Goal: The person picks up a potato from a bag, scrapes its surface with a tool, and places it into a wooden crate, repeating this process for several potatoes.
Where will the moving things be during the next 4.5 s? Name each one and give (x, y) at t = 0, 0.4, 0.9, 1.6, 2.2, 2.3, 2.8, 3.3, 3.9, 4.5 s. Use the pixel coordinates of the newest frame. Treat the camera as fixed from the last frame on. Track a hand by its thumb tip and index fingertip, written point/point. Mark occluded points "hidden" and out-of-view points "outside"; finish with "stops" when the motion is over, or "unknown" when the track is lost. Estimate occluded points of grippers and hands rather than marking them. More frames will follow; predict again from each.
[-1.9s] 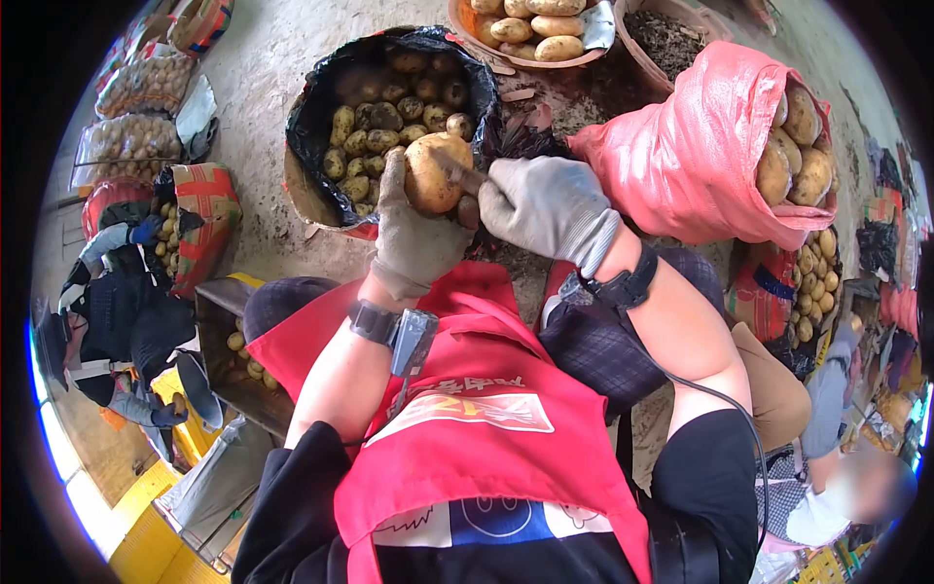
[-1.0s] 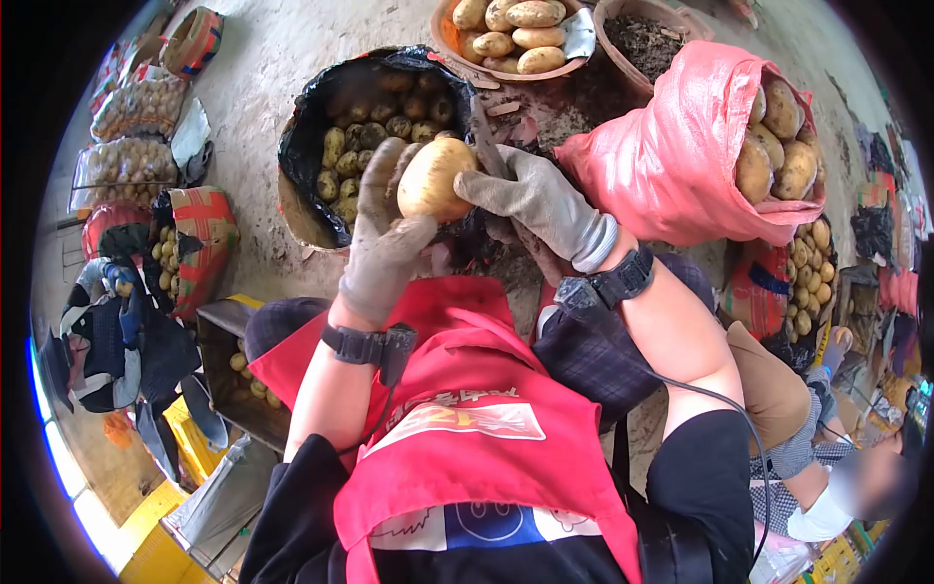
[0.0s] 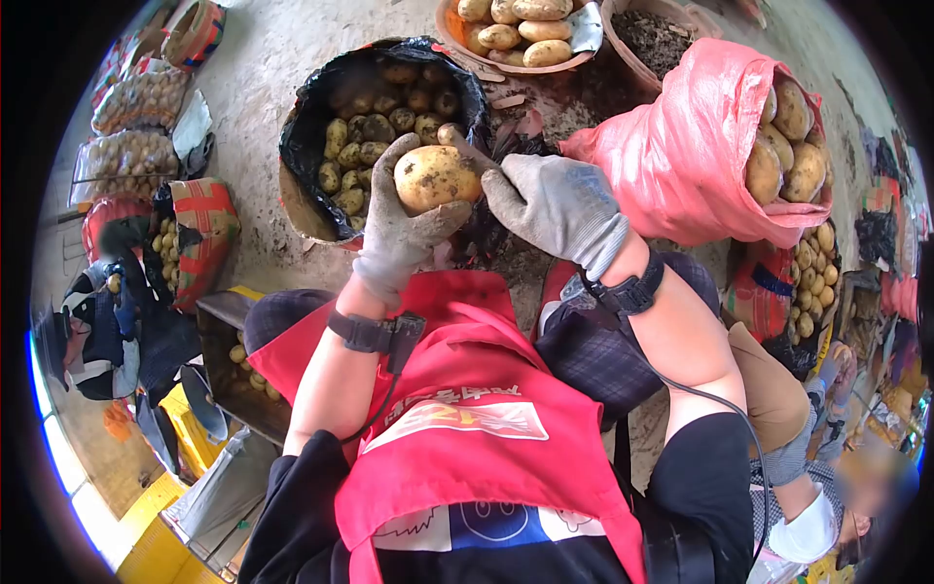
dirty scraping knife: (476, 158) (469, 177) (533, 211) (468, 198) (493, 148) (554, 164) (556, 137) (596, 41) (528, 57) (488, 142)
round yellow potato: (438, 180) (443, 189) (452, 161) (439, 188) (206, 269) (196, 351) hidden hidden hidden hidden
oval mud-patched potato: hidden hidden hidden hidden hidden hidden hidden hidden (424, 119) (428, 211)
left hand: (468, 211)/(417, 142) (476, 220)/(431, 153) (475, 223)/(403, 131) (460, 213)/(420, 146) (231, 278)/(192, 247) (203, 349)/(201, 334) (192, 286)/(200, 273) (472, 131)/(462, 110) (422, 123)/(436, 111) (416, 233)/(406, 159)
right hand: (484, 184)/(511, 192) (475, 197)/(505, 203) (495, 142)/(465, 172) (477, 215)/(503, 220) (493, 163)/(499, 189) (531, 126)/(515, 161) (538, 45)/(496, 72) (586, 11)/(561, 16) (495, 80)/(494, 90) (461, 207)/(435, 200)

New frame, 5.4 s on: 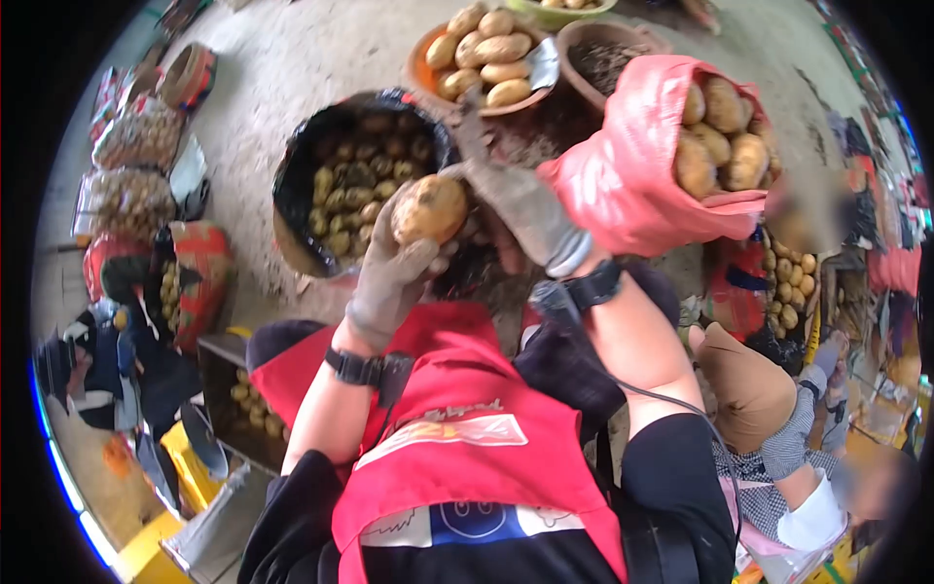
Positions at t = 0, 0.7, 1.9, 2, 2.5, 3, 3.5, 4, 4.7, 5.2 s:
dirty scraping knife: (474, 146) (439, 176) (428, 201) (424, 204) (436, 191) (425, 206) (424, 210) (432, 200) (426, 228) (438, 202)
oval mud-patched potato: (430, 210) (407, 220) (404, 209) (403, 212) (398, 205) (396, 202) (390, 208) (392, 208) (403, 220) (401, 228)
left hand: (430, 247)/(418, 186) (392, 238)/(407, 197) (385, 218)/(398, 187) (385, 222)/(393, 192) (395, 224)/(394, 189) (393, 232)/(403, 198) (395, 224)/(403, 196) (384, 225)/(384, 183) (420, 249)/(385, 189) (420, 262)/(383, 196)
right hand: (467, 175)/(448, 186) (428, 199)/(426, 210) (437, 224)/(455, 228) (435, 227)/(454, 230) (442, 221)/(459, 226) (437, 233)/(451, 237) (433, 240)/(447, 248) (438, 232)/(454, 240) (443, 245)/(462, 248) (442, 232)/(455, 251)

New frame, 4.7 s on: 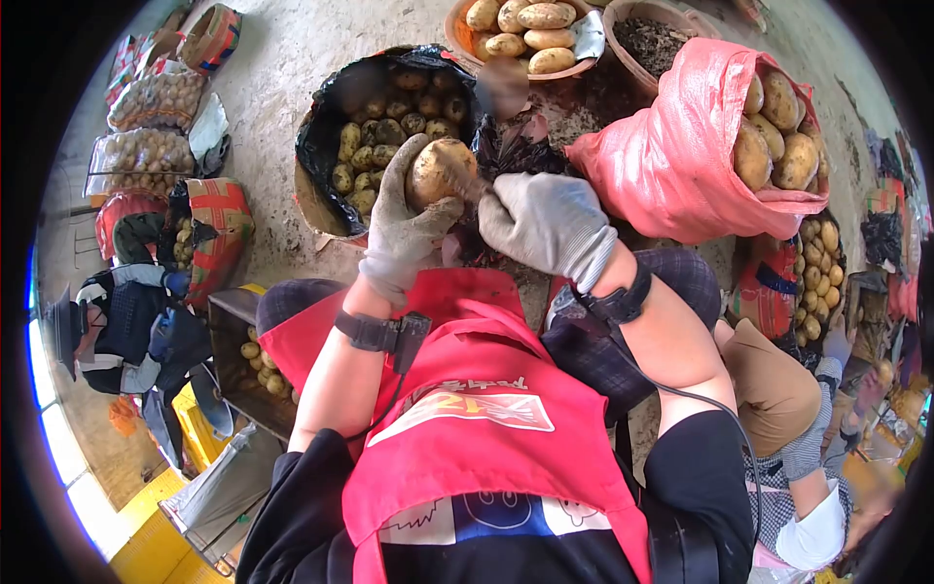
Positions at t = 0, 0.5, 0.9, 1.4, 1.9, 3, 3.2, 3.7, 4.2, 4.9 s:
dirty scraping knife: (468, 184) (484, 156) (446, 211) (509, 140) (498, 146) (471, 188) (454, 212) (465, 196) (456, 171) (496, 134)
oval mud-patched potato: (442, 174) (440, 181) (455, 184) (449, 189) (444, 197) (446, 188) (446, 191) (439, 194) (414, 203) hidden
left hand: (460, 206)/(424, 139) (460, 219)/(422, 146) (471, 209)/(437, 156) (467, 216)/(434, 145) (454, 222)/(440, 159) (475, 215)/(438, 156) (479, 221)/(440, 157) (471, 220)/(441, 165) (432, 222)/(403, 173) (238, 359)/(252, 355)
right hand: (486, 204)/(506, 209) (488, 189)/(498, 211) (473, 223)/(490, 233) (488, 163)/(489, 189) (478, 180)/(474, 161) (482, 210)/(505, 218) (472, 227)/(498, 231) (481, 215)/(505, 220) (469, 199)/(490, 206) (489, 149)/(492, 179)

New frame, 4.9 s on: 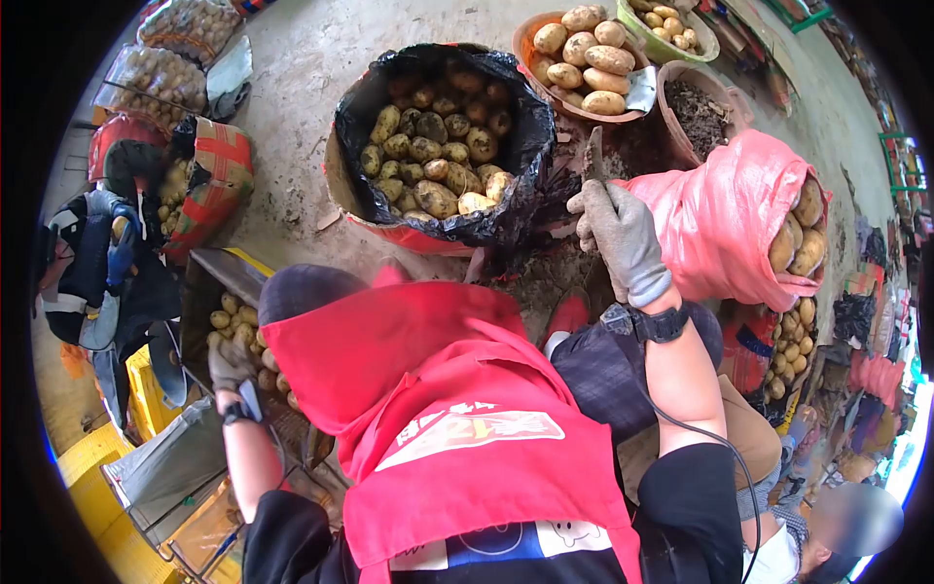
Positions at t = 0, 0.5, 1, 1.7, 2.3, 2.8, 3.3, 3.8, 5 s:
dirty scraping knife: (594, 172) (575, 130) (572, 115) (574, 130) (592, 181) (623, 278) (650, 262) (656, 206) (554, 229)
dark-spotted yellow potato: hidden hidden hidden (490, 157) (505, 171) (589, 198) (631, 190) (561, 224) (525, 231)
left hand: (214, 329)/(230, 327) (474, 142)/(483, 122) (502, 134)/(497, 130) (498, 152)/(497, 147) (496, 154)/(518, 152) (519, 186)/(559, 163) (539, 243)/(538, 243) (505, 234)/(508, 211) (528, 240)/(533, 190)
right hand: (588, 184)/(575, 211) (573, 145)/(582, 162) (576, 129)/(584, 151) (580, 148)/(585, 169) (583, 194)/(558, 210) (640, 211)/(598, 207) (676, 196)/(635, 199) (662, 226)/(614, 227) (570, 252)/(576, 256)

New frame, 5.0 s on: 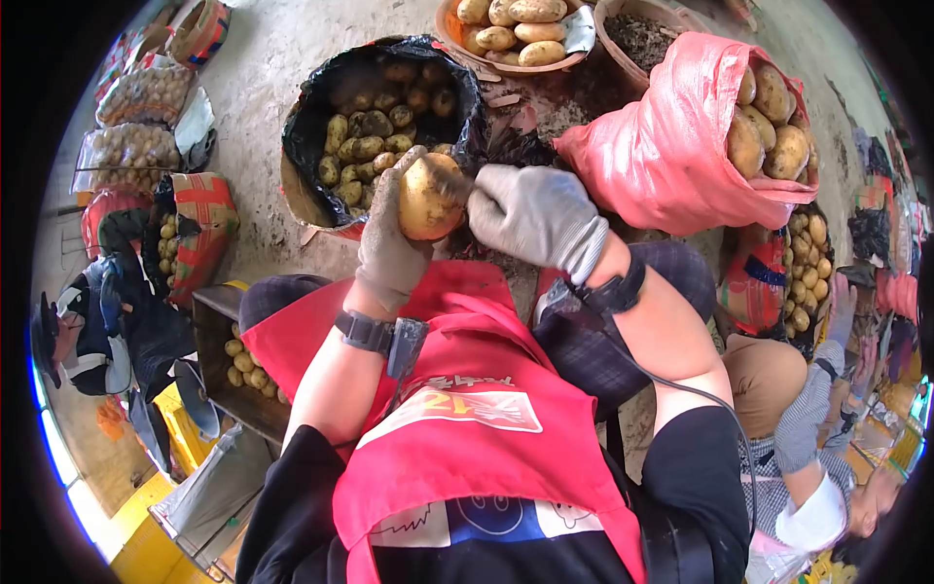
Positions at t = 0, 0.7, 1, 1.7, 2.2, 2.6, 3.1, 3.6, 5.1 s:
dirty scraping knife: (455, 187) (454, 202) (480, 160) (461, 174) (456, 197) (484, 155) (504, 218) hidden (509, 70)
dark-spotted yellow potato: (430, 197) (419, 202) (423, 185) (420, 191) (416, 180) (371, 192) (231, 382) hidden hidden
left hand: (437, 206)/(428, 156) (424, 212)/(422, 171) (415, 189)/(417, 149) (383, 183)/(424, 165) (395, 175)/(430, 153) (316, 182)/(366, 159) (232, 359)/(210, 351) (280, 365)/(267, 355) (385, 94)/(365, 80)
right hand: (476, 205)/(490, 208) (476, 212)/(492, 215) (460, 181)/(463, 174) (458, 203)/(485, 205) (457, 221)/(486, 223) (478, 164)/(485, 207) (481, 218)/(483, 225) (450, 149)/(456, 127) (492, 72)/(486, 80)

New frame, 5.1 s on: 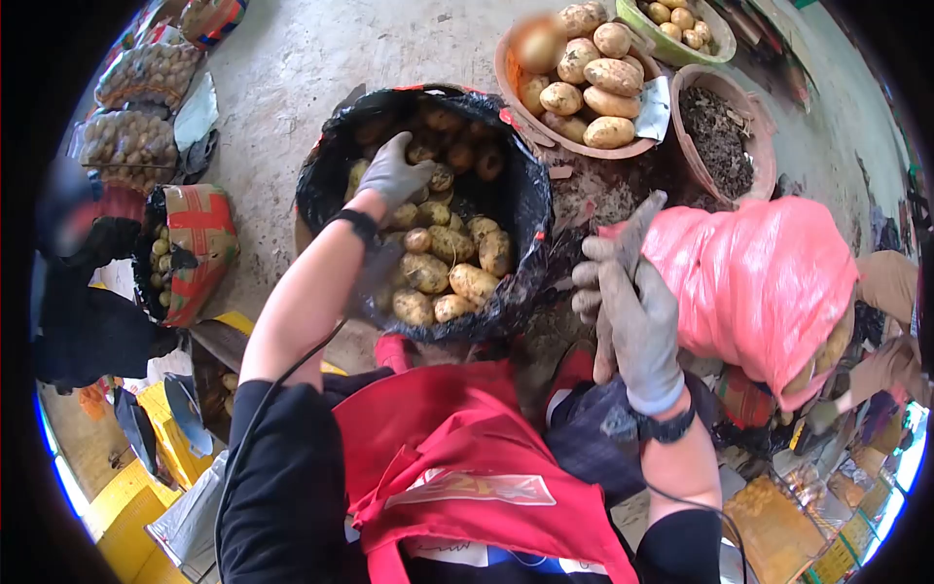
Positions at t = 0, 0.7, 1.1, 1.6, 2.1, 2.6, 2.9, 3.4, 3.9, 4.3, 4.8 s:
dirty scraping knife: (625, 255) (625, 239) (607, 249) (596, 260) (539, 324) (549, 332) (554, 316) (590, 390) (625, 368) (580, 324) (611, 353)
large oblong potato: hidden hidden hidden (494, 194) (483, 317) (497, 337) (501, 329) (539, 341) (557, 358) (521, 349) (522, 322)
left hand: (430, 165)/(404, 134) (455, 126)/(450, 134) (500, 214)/(486, 172) (468, 169)/(506, 191) (443, 290)/(504, 285) (512, 376)/(515, 319) (474, 319)/(519, 297) (498, 316)/(519, 287) (514, 419)/(544, 329) (525, 402)/(520, 294) (525, 367)/(506, 274)
right hand: (608, 262)/(590, 249) (605, 255)/(595, 239) (584, 277)/(577, 255) (595, 285)/(587, 269) (535, 364)/(548, 360) (547, 365)/(559, 362) (549, 349)/(560, 350) (570, 359)/(555, 343) (599, 392)/(578, 342) (576, 349)/(584, 341) (588, 370)/(577, 319)

